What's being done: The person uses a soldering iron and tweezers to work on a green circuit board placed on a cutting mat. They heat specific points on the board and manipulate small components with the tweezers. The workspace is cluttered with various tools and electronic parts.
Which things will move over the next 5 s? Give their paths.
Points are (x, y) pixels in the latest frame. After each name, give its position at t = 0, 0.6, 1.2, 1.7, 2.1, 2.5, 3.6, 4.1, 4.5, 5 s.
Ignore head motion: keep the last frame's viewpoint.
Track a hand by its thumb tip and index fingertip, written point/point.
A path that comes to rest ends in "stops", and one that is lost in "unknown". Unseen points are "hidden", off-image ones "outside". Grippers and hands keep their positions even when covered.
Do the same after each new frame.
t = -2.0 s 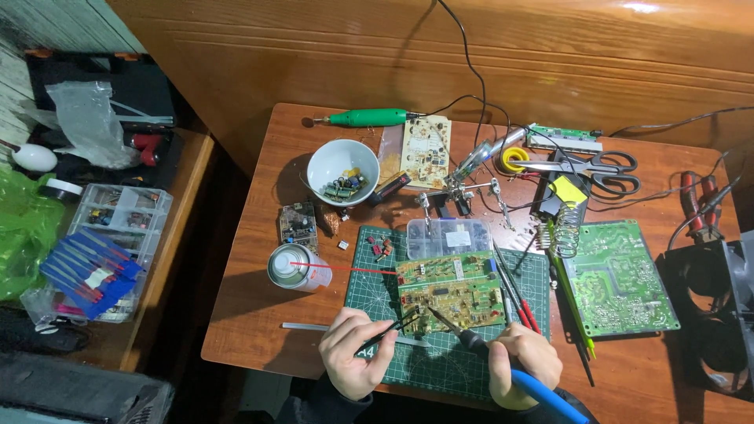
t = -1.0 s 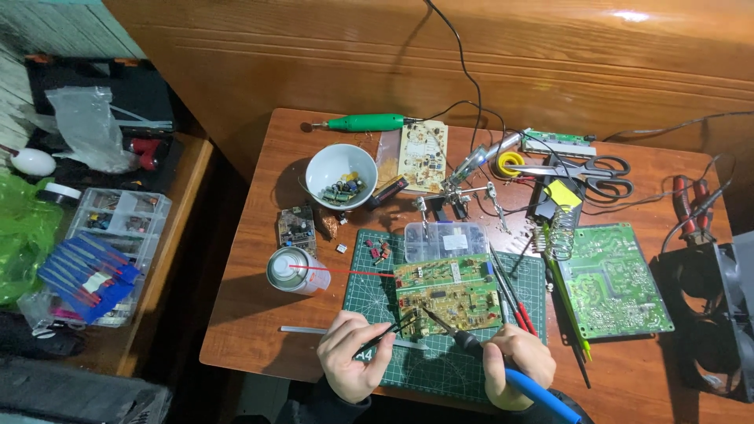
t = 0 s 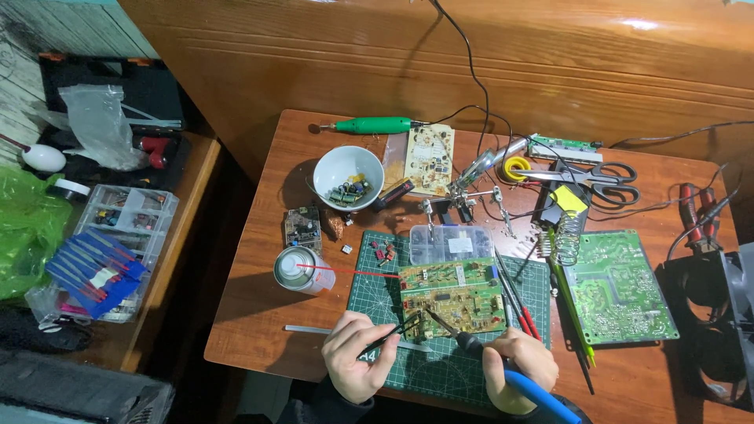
blue-handled soldering iron: (479, 351) (480, 349) (480, 350) (482, 351) (484, 354) (496, 362) (507, 361) (502, 358) (498, 360) (489, 355)
right hand: (489, 343)/(487, 358) (492, 341)/(492, 359) (491, 340)/(492, 361) (494, 343)/(491, 361) (499, 346)/(495, 365) (512, 353)/(502, 362) (535, 363)/(518, 360) (518, 360)/(509, 362) (515, 349)/(507, 362) (503, 343)/(497, 361)

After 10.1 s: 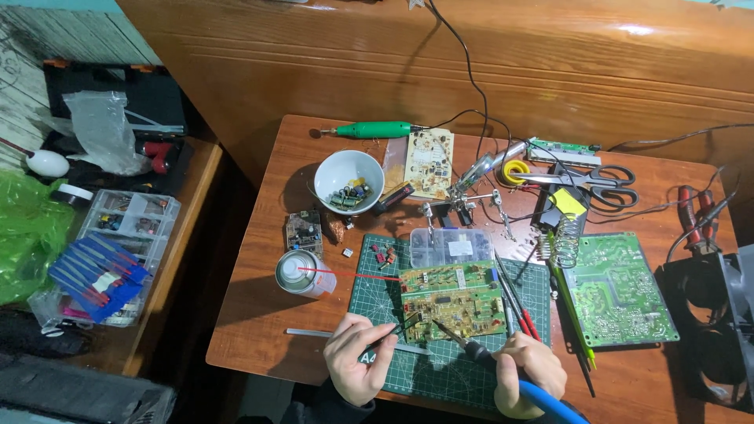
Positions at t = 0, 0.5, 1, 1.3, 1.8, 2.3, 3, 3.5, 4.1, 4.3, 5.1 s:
blue-handled soldering iron: (489, 362) (488, 364) (486, 364) (483, 359) (486, 359) (483, 356) (499, 364) (537, 368) (516, 359) (521, 356) (538, 357)
black tweezers: (395, 331) (396, 331) (396, 333) (397, 332) (396, 332) (396, 332) (396, 333) (415, 354) (423, 362) stops
left hand: (394, 335)/(394, 326) (395, 335)/(395, 326) (397, 336)/(398, 327) (397, 337)/(397, 326) (397, 337)/(396, 326) (397, 337)/(396, 326) (396, 336)/(396, 327) (428, 362)/(426, 349) (426, 372)/(423, 362) (423, 371)/(422, 358) (428, 364)/(425, 356)
right hand: (503, 348)/(497, 367) (504, 354)/(495, 372) (499, 352)/(495, 374) (495, 350)/(491, 369) (497, 346)/(493, 365) (495, 344)/(494, 365) (523, 362)/(510, 370) (576, 390)/(555, 366) (526, 371)/(513, 351) (522, 360)/(519, 346) (559, 350)/(544, 351)

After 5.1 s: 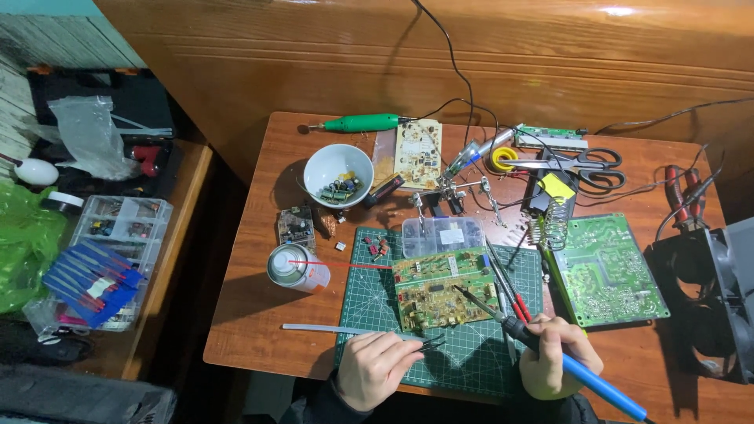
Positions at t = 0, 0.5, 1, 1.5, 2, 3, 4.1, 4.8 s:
blue-handled soldering iron: (530, 339) (529, 342) (520, 330) (514, 326) (511, 335) (494, 335) (483, 330) (482, 331)
black tweezers: (421, 345) (406, 335) (394, 317) (396, 313) (406, 310) stops
left hand: (423, 352)/(420, 344) (410, 337)/(405, 328) (397, 319)/(395, 308) (401, 317)/(398, 307) (406, 318)/(402, 308) stops
right hand: (550, 331)/(536, 333) (557, 336)/(531, 327) (508, 328)/(518, 320) (514, 325)/(519, 315) (516, 328)/(519, 332) (493, 326)/(499, 335) (477, 325)/(481, 332) (474, 326)/(480, 334)

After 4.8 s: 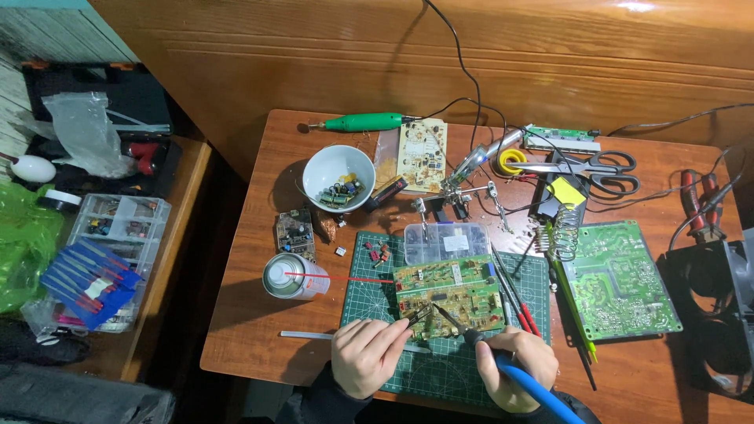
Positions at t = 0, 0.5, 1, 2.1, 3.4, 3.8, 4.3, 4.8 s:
blue-handled soldering iron: (487, 346) (487, 347) (486, 348) (487, 350) (497, 354) (493, 358) (480, 360) (479, 355)
right hand: (479, 341)/(485, 349) (481, 342)/(487, 354) (478, 342)/(484, 351) (479, 345)/(484, 355) (494, 345)/(498, 354) (488, 352)/(492, 365) (470, 355)/(478, 368) (472, 354)/(476, 363)

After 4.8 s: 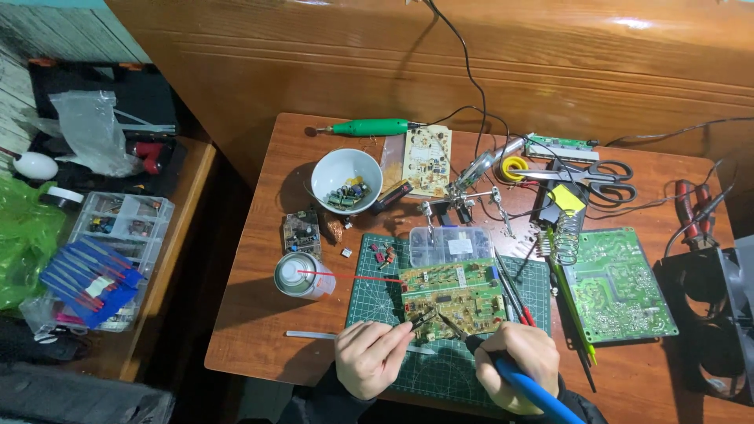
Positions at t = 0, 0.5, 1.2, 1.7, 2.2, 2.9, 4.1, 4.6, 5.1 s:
blue-handled soldering iron: (487, 353) (481, 355) (481, 357) (481, 356) (478, 356) (507, 355) (510, 353) (500, 353) (496, 353)
right hand: (480, 352)/(483, 362) (474, 354)/(476, 362) (473, 360)/(476, 364) (473, 354)/(475, 363) (475, 352)/(475, 364) (505, 349)/(506, 354) (506, 341)/(506, 349) (497, 342)/(500, 353) (492, 343)/(496, 355)

